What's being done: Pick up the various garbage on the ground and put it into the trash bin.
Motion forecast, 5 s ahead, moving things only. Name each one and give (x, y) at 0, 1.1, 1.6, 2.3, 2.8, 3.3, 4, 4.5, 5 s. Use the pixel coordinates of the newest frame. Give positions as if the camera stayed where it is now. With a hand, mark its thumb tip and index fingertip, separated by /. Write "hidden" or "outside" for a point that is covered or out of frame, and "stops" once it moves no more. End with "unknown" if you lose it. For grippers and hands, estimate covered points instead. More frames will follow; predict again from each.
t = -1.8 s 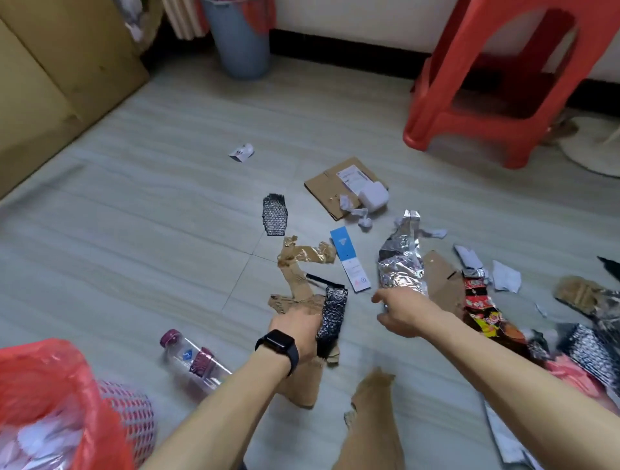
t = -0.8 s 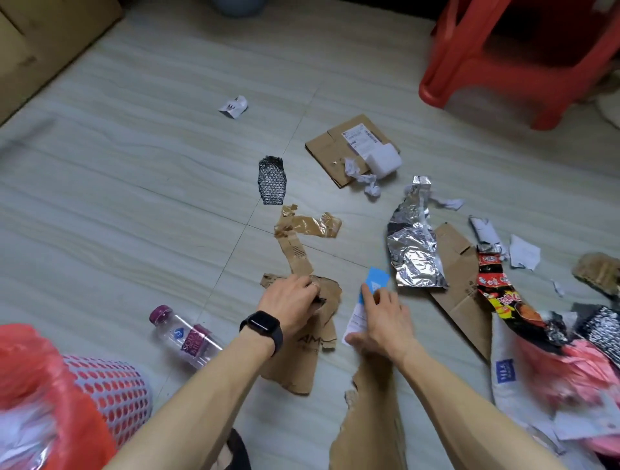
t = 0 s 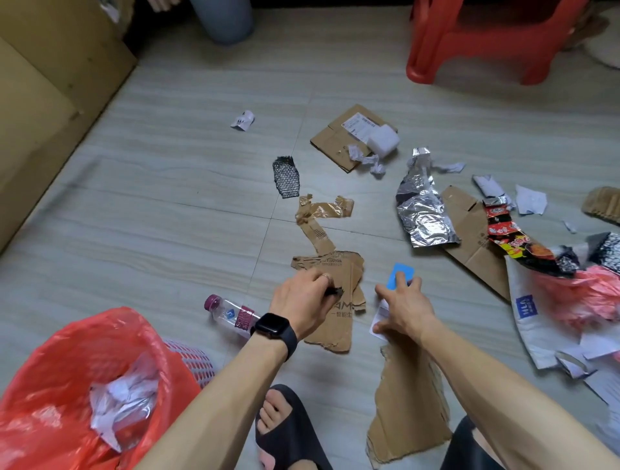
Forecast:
black bubble wrap strip: (332, 291) (112, 275) (57, 443) hidden hidden hidden hidden hidden hidden
blue and white card: (391, 296) (182, 288) (49, 436) hidden hidden hidden hidden hidden hidden
silver foil wrapper: (423, 205) (423, 205) (423, 205) (423, 205) (423, 205) (423, 205) (421, 202) (396, 217) (183, 166)
curled white paper: (489, 187) (489, 187) (489, 187) (489, 187) (489, 187) (489, 187) (479, 192) (503, 196) (330, 165)
square white paper scrap: (531, 201) (531, 201) (531, 201) (531, 201) (531, 201) (531, 201) (497, 190) (513, 195) (386, 249)
left hand: (339, 290)/(329, 285) (120, 274)/(112, 268) (39, 430)/(35, 408) (267, 261)/(273, 240) (439, 296)/(438, 284) (432, 253)/(429, 244) (424, 235)/(435, 220) (398, 231)/(408, 221) (182, 235)/(199, 209)
right hand: (370, 327)/(383, 291) (203, 275)/(200, 269) (28, 407)/(57, 373) (361, 264)/(361, 239) (581, 312)/(569, 300) (534, 237)/(535, 230) (494, 203)/(491, 196) (526, 211)/(518, 198) (372, 152)/(361, 152)

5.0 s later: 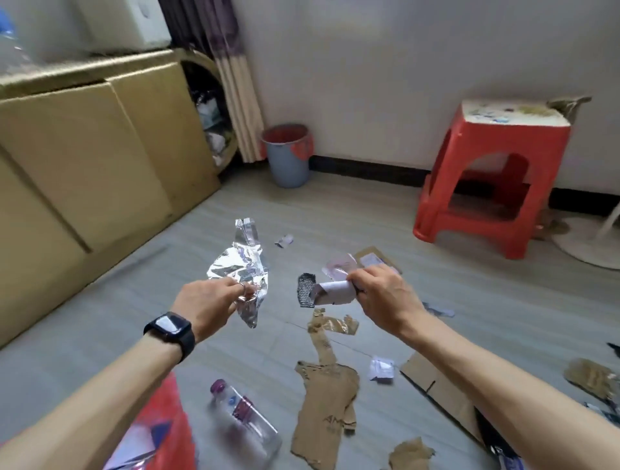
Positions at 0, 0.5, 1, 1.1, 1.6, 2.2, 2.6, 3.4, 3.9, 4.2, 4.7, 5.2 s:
silver foil wrapper: (242, 271) outside (212, 290) (264, 277) (351, 310) (320, 320) (319, 311) (314, 320) (298, 324) (294, 315) (226, 343) (103, 414)
curled white paper: (335, 291) (93, 448) hidden hidden hidden hidden hidden hidden hidden hidden hidden hidden
left hand: (229, 316)/(245, 301) (16, 406)/(37, 379) (196, 347)/(219, 331) (248, 325)/(271, 316) (335, 309)/(333, 277) (304, 303)/(297, 305) (296, 314)/(293, 294) (292, 311)/(290, 295) (284, 317)/(287, 298) (280, 323)/(282, 309) (238, 340)/(252, 326) (105, 416)/(99, 412)
right hand: (363, 288)/(356, 287) (139, 425)/(133, 419) (242, 285)/(254, 295) (284, 279)/(301, 282) (369, 312)/(376, 288) (348, 298)/(353, 302) (339, 304)/(337, 294) (327, 322)/(327, 297) (318, 328)/(307, 318) (309, 319)/(307, 296) (259, 332)/(249, 332) (179, 402)/(166, 395)

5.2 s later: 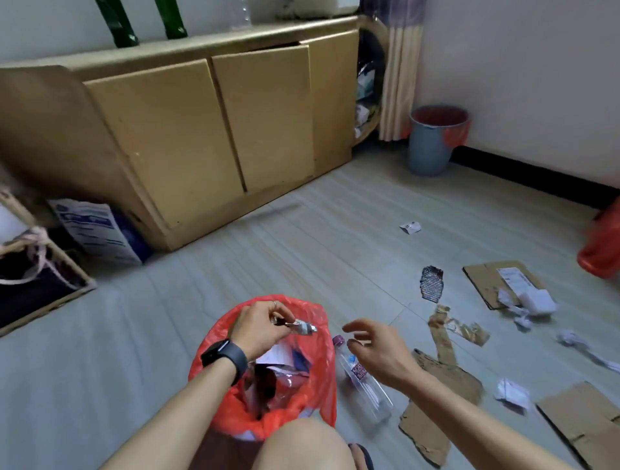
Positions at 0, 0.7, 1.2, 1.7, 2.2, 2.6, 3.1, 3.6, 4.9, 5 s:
square white paper scrap: (513, 393) (513, 393) (513, 393) (513, 393) (513, 393) (513, 393) (521, 395) (534, 392) hidden hidden
red and black snack wrapper: outside outside outside outside outside outside outside outside (288, 342) (274, 344)
left hand: (294, 329)/(293, 324) (290, 398)/(287, 368) (293, 357)/(291, 344) (489, 342)/(488, 323) outside (543, 439)/(536, 426) (510, 394)/(524, 383) (536, 389)/(530, 384) (236, 363)/(234, 337) (229, 368)/(229, 338)
right hand: (350, 342)/(339, 332) (315, 360)/(324, 318) (313, 355)/(327, 321) (612, 409)/(605, 381) outside outside outside outside (304, 339)/(292, 333) (287, 345)/(277, 328)

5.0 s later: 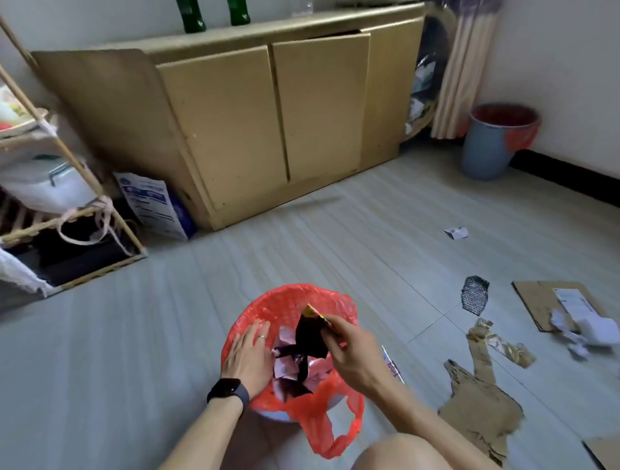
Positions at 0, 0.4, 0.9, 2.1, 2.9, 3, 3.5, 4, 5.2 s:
red and black snack wrapper: (312, 331) (319, 366) (320, 357) (291, 375) stops
oval black bubble wrap piece: (475, 295) (475, 295) (475, 295) (475, 295) (475, 295) (475, 295) (477, 290) (470, 300) (305, 311)
crumpled white tissue: (570, 335) (570, 335) (570, 335) (570, 335) (570, 335) (570, 335) (570, 335) (546, 337) (349, 319)
left hand: (263, 347)/(266, 319) (314, 351)/(315, 328) (320, 348)/(319, 321) (336, 326)/(342, 314) (507, 333)/(512, 319) (500, 332)/(504, 317) (475, 309)/(481, 294) (468, 307)/(474, 307) (303, 306)/(307, 298)
right hand: (323, 335)/(315, 317) (341, 356)/(361, 321) (345, 359)/(360, 324) (365, 354)/(370, 322) outside (616, 398)/outside (605, 356)/outside (558, 363)/(558, 362) (371, 329)/(373, 330)

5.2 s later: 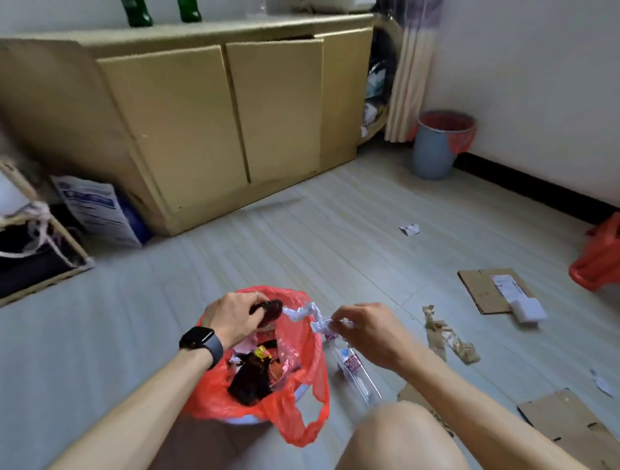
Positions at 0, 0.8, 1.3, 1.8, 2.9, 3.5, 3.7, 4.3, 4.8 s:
white foam block: (528, 310) (528, 310) (528, 310) (528, 310) (445, 286) (444, 289) (445, 286) (456, 295) (442, 301)
small printed paper scrap: (410, 230) (410, 230) (410, 230) (410, 230) (410, 230) (414, 230) (417, 242) (420, 302) (379, 278)
left hand: (265, 306)/(270, 298) (296, 318)/(302, 303) (454, 303)/(457, 287) (468, 301)/(468, 294) (431, 285)/(430, 272) (413, 239)/(412, 234) (414, 243)/(411, 245) (418, 304)/(415, 307) (376, 283)/(373, 285)
right hand: (331, 323)/(333, 323) (346, 332)/(341, 318) (558, 350)/(553, 330) (554, 350)/(561, 335) (443, 288)/(448, 272) (439, 287)/(447, 278) (441, 281)/(447, 274) (450, 292)/(459, 284) (434, 302)/(437, 297)

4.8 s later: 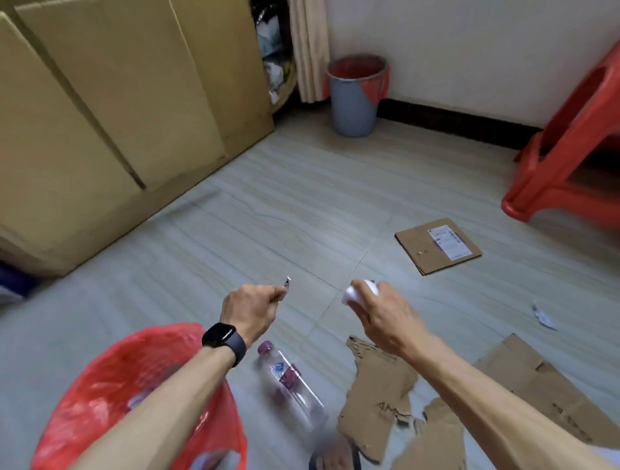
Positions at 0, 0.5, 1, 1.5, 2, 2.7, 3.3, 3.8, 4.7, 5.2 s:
white foam block: (360, 293) (155, 395) outside hidden hidden hidden hidden hidden hidden hidden
small printed paper scrap: (287, 283) (119, 383) hidden hidden hidden hidden hidden hidden hidden hidden
pink plastic bag: outside outside outside outside outside outside outside (439, 304) (152, 292) (422, 262)
white printed receipt paper: hidden hidden hidden outside outside outside outside outside (133, 428) hidden
left hand: (282, 290)/(283, 292) (120, 399)/(133, 375) (239, 324)/(254, 290) outside outside outside outside (440, 293)/(463, 278) (92, 306)/(113, 285) (380, 247)/(394, 235)
right hand: (350, 299)/(355, 289) (139, 437)/(159, 318) (328, 352)/(338, 287) outside outside outside outside outside (158, 400)/(182, 350) (536, 276)/(581, 248)

